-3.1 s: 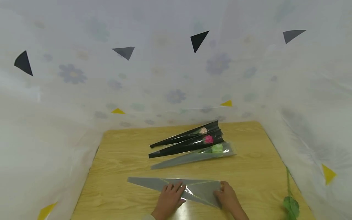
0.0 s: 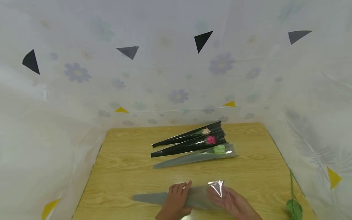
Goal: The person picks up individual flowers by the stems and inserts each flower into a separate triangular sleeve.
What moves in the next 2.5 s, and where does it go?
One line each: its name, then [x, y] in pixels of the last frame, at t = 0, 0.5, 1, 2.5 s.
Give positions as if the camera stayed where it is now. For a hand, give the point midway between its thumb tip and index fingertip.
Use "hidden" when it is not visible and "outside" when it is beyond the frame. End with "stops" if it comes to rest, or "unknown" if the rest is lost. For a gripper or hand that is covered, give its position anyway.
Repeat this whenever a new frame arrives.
right hand: [219, 187] [211, 196] [208, 197] [199, 199]

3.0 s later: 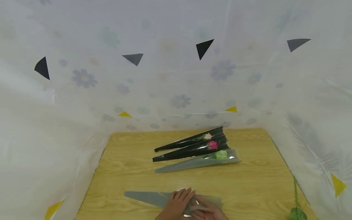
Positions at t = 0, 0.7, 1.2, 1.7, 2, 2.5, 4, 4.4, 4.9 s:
gray translucent triangular flower sleeve: [183, 203] [187, 206] [187, 208] [188, 210] [185, 205] [188, 205] [194, 204] [193, 200] [194, 207]
left hand: [196, 205] [193, 204] [195, 209] [198, 210] [191, 203] [188, 203] [198, 203] [197, 201] [204, 208]
right hand: [198, 201] [199, 205] [202, 204] [201, 205] [213, 198] [222, 198] [224, 192] [223, 196] [208, 205]

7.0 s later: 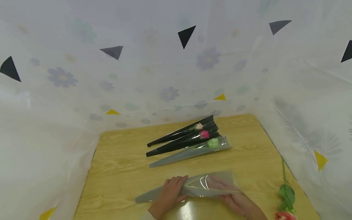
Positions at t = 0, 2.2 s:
gray translucent triangular flower sleeve: [189, 186] [178, 176]
left hand: [190, 187] [174, 176]

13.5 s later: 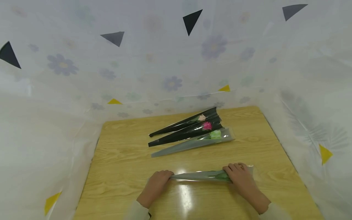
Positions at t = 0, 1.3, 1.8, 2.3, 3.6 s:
gray translucent triangular flower sleeve: [202, 176] [194, 180] [188, 183] [197, 185] hidden
coral-pink rose with leafy green stem: [219, 175] [206, 178] [197, 180] [207, 183] hidden
left hand: [175, 178] [174, 180] [191, 182] [197, 184] unknown
right hand: [227, 177] [228, 176] [214, 178] [207, 184] unknown

